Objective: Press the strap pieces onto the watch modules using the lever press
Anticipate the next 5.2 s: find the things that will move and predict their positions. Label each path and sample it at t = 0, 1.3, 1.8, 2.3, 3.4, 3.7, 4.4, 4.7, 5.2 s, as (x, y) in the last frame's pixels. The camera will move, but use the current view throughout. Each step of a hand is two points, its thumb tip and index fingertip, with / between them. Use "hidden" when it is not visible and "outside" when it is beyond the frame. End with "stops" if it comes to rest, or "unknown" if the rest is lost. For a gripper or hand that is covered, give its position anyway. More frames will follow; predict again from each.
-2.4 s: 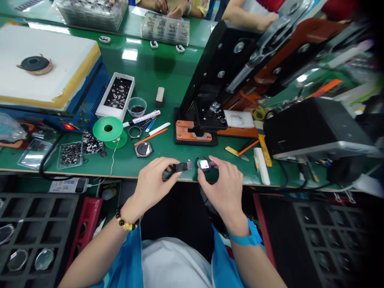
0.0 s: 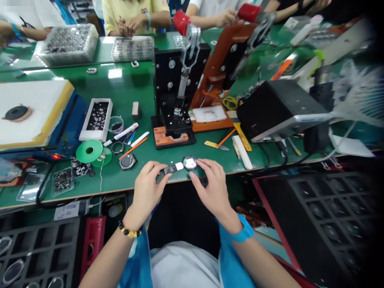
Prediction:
black strap piece with metal end: (173, 168) (154, 132) (153, 133) (154, 132) (154, 133) (157, 131) stops
black watch module: (190, 163) (180, 134) stops
left hand: (169, 173)/(168, 167) (158, 133)/(153, 130) stops
right hand: (193, 173)/(196, 162) (183, 134)/(185, 129) (180, 136)/(184, 131) (181, 135)/(185, 129) (185, 133)/(192, 120) (188, 135)/(193, 119) (183, 138)/(190, 122) (185, 138)/(188, 124) (183, 139)/(186, 126)

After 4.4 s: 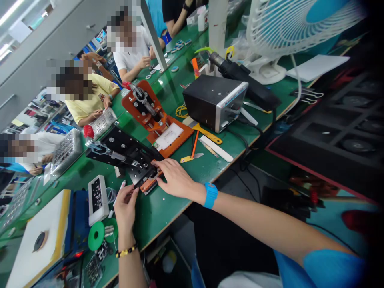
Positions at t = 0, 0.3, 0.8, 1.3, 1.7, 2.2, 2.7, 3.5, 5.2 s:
left hand: (137, 189)/(135, 187) (138, 189)/(135, 186) (137, 189)/(136, 186) (137, 190)/(140, 185) (136, 190)/(139, 185) (139, 191)/(139, 186) (139, 191)/(143, 186) (139, 191)/(143, 188) unknown
right hand: (158, 177)/(153, 163) (159, 176)/(153, 165) (159, 178)/(153, 167) (158, 179)/(154, 168) (158, 180)/(153, 165) (159, 183)/(159, 174) (157, 180)/(161, 171) (155, 180)/(159, 170) unknown

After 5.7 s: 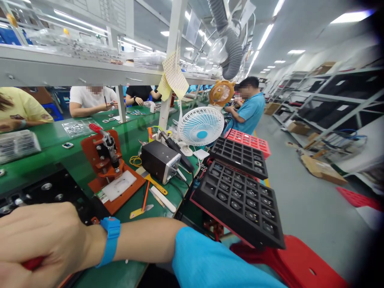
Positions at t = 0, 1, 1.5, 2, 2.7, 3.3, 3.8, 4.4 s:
black strap piece with metal end: hidden (46, 274) (45, 276) (49, 276) hidden hidden outside (31, 281)
red-handled lever of the black press: hidden hidden hidden (84, 204) (64, 233) hidden hidden (1, 166)

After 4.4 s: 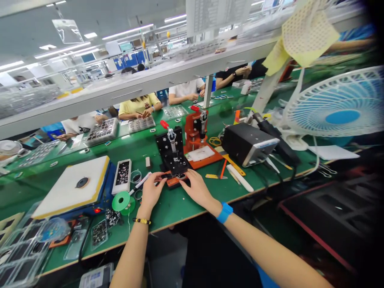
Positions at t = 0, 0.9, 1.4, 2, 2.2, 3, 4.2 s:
black strap piece with metal end: (163, 177) (173, 201) (166, 202) (169, 199) stops
black watch module: (181, 175) (185, 201) (190, 195) (191, 199) (190, 199) (188, 200) hidden
left hand: (166, 178)/(164, 174) (176, 202)/(173, 197) (164, 202)/(162, 198) (186, 204)/(183, 195) (188, 203)/(187, 198) (187, 205)/(188, 200) unknown
right hand: (181, 180)/(180, 174) (186, 206)/(185, 197) (190, 197)/(186, 193) (191, 201)/(187, 195) (191, 202)/(190, 198) (190, 199)/(188, 197) (189, 201)/(184, 201)

